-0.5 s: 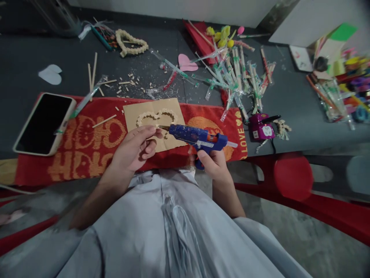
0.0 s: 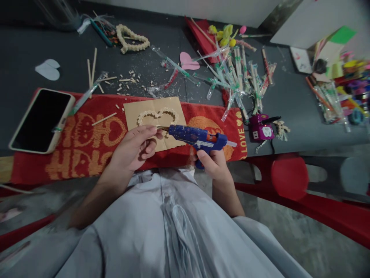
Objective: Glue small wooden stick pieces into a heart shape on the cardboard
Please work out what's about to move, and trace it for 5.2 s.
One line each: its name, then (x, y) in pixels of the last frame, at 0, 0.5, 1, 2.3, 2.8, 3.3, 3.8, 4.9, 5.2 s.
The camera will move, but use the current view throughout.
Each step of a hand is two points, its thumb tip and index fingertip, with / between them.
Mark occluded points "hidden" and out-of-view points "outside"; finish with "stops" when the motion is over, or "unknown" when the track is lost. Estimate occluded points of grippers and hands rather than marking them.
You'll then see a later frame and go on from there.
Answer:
blue hot glue gun: (199, 139) (199, 138) (203, 138) (181, 124) stops
small wooden stick piece: (158, 127) (157, 127) (156, 127) (117, 132) (104, 131) (100, 124) (115, 124) (126, 131) (130, 134)
small wooden stick piece: hidden hidden hidden hidden (122, 107) (115, 117) (118, 121) (127, 130) (129, 134)
left hand: (161, 132)/(157, 134) (159, 131)/(156, 134) (159, 132)/(156, 134) (120, 136)/(120, 137) (107, 135)/(109, 136) (102, 126)/(104, 125) (120, 126)/(116, 126) (130, 130)/(125, 135) (133, 135)/(125, 138)
right hand: (195, 151)/(190, 159) (196, 150)/(192, 160) (201, 149)/(194, 159) (128, 109)/(130, 110) (123, 107)/(124, 110) (121, 120)/(111, 110) (125, 125)/(124, 120) (126, 131)/(120, 123) (126, 138)/(124, 134)

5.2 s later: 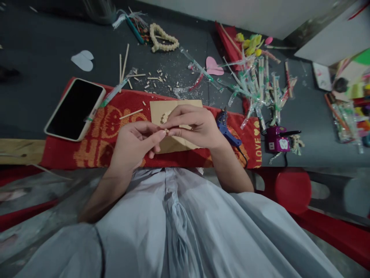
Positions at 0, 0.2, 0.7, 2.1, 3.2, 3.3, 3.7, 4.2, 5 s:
small wooden stick piece: (166, 131) (168, 131) (168, 132) (164, 129) (165, 130) (165, 130) (164, 129) (162, 121) (156, 120)
small wooden stick piece: (168, 131) (169, 131) (170, 132) (167, 129) (167, 130) (167, 130) (166, 129) (164, 122) hidden
left hand: (169, 133)/(160, 134) (173, 134)/(163, 135) (175, 132)/(165, 135) (165, 126)/(159, 126) (166, 133)/(164, 128) (165, 134)/(163, 128) (166, 133)/(162, 128) (162, 120)/(161, 121) (160, 117)/(154, 124)
right hand: (167, 135)/(160, 131) (168, 135)/(161, 132) (169, 136)/(162, 132) (165, 133)/(159, 127) (166, 132)/(165, 132) (166, 134)/(165, 133) (165, 132)/(164, 132) (162, 127)/(162, 124) (163, 129)/(164, 113)

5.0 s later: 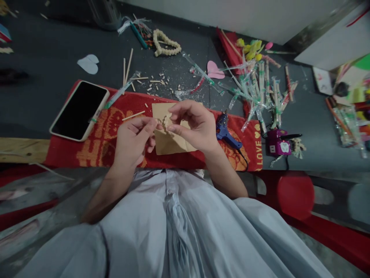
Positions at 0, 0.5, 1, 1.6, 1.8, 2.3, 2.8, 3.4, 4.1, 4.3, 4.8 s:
blue hot glue gun: (224, 131) (224, 131) (224, 131) (224, 131) (224, 131) (224, 131) (223, 130) (260, 120) (228, 141) (224, 143) (216, 147)
small wooden stick piece: (158, 121) (154, 116) (149, 113) (125, 106) (135, 109) (161, 115) (171, 121) (172, 121) (178, 120) (175, 121) (176, 124)
left hand: (162, 119)/(156, 126) (151, 118)/(154, 117) (148, 112)/(147, 116) (128, 105)/(127, 107) (138, 109)/(137, 111) (163, 115)/(160, 117) (174, 121)/(170, 122) (175, 120)/(171, 123) (180, 120)/(174, 121) (174, 123)/(173, 122) (174, 124)/(176, 124)
right hand: (165, 131)/(166, 115) (150, 123)/(158, 124) (174, 109)/(174, 114) (220, 91)/(225, 97) (214, 94)/(217, 97) (227, 116)/(226, 113) (222, 140)/(226, 130) (251, 127)/(245, 131) (227, 155)/(207, 154) (225, 160)/(204, 158) (219, 163)/(196, 161)

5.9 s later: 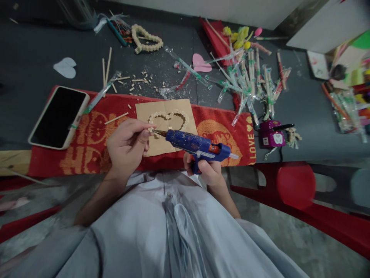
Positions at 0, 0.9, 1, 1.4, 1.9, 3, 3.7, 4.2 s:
blue hot glue gun: (197, 146) (218, 127) (217, 124) (204, 125) stops
small wooden stick piece: (151, 130) (147, 124) (147, 123) (143, 122) (133, 129) (118, 117) (125, 120) hidden
small wooden stick piece: hidden hidden hidden hidden hidden (131, 102) (128, 119) (123, 123)
left hand: (149, 132)/(153, 128) (148, 123)/(149, 124) (148, 123)/(148, 122) (143, 122)/(143, 121) (131, 129)/(135, 130) (115, 118)/(122, 114) (120, 124)/(126, 120) unknown
right hand: (198, 163)/(183, 164) (213, 140)/(211, 133) (215, 135)/(218, 125) (213, 115)/(215, 111) (160, 91)/(161, 89) (125, 106)/(132, 100) (125, 123)/(129, 119) (118, 127)/(122, 123)

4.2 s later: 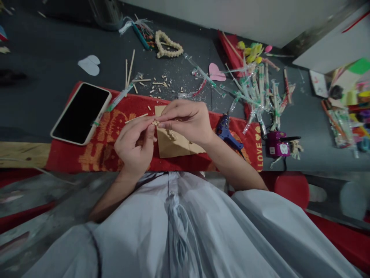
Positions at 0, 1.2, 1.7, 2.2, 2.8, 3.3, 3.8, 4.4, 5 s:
small wooden stick piece: hidden (163, 124) (164, 123) (165, 125) (166, 130) (166, 130) (167, 130) (167, 134) (164, 134)
small wooden stick piece: (158, 124) (166, 125) (167, 123) (168, 127) (169, 131) (168, 131) (169, 131) hidden hidden
right hand: (156, 127)/(153, 124) (165, 129)/(164, 127) (168, 126)/(166, 126) (168, 131)/(167, 130) (169, 136)/(167, 133) (168, 137)/(166, 134) (169, 135)/(167, 130) (170, 140)/(167, 135) (171, 141)/(171, 128)

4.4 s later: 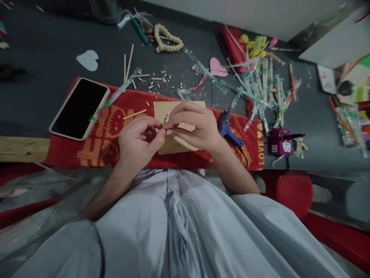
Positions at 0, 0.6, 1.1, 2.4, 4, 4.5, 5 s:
small wooden stick piece: (164, 129) (160, 129) (161, 128) (138, 116) (157, 124) (160, 125) (170, 122)
left hand: (164, 129)/(161, 129) (162, 129)/(160, 129) (161, 130)/(159, 127) (138, 115)/(138, 119) (162, 125)/(155, 124) (167, 127)/(156, 127) (176, 123)/(166, 123)
right hand: (166, 135)/(163, 130) (167, 136)/(168, 123) (163, 131)/(164, 129) (139, 105)/(137, 107) (160, 123)/(156, 125) (162, 125)/(157, 126) (232, 128)/(229, 125)

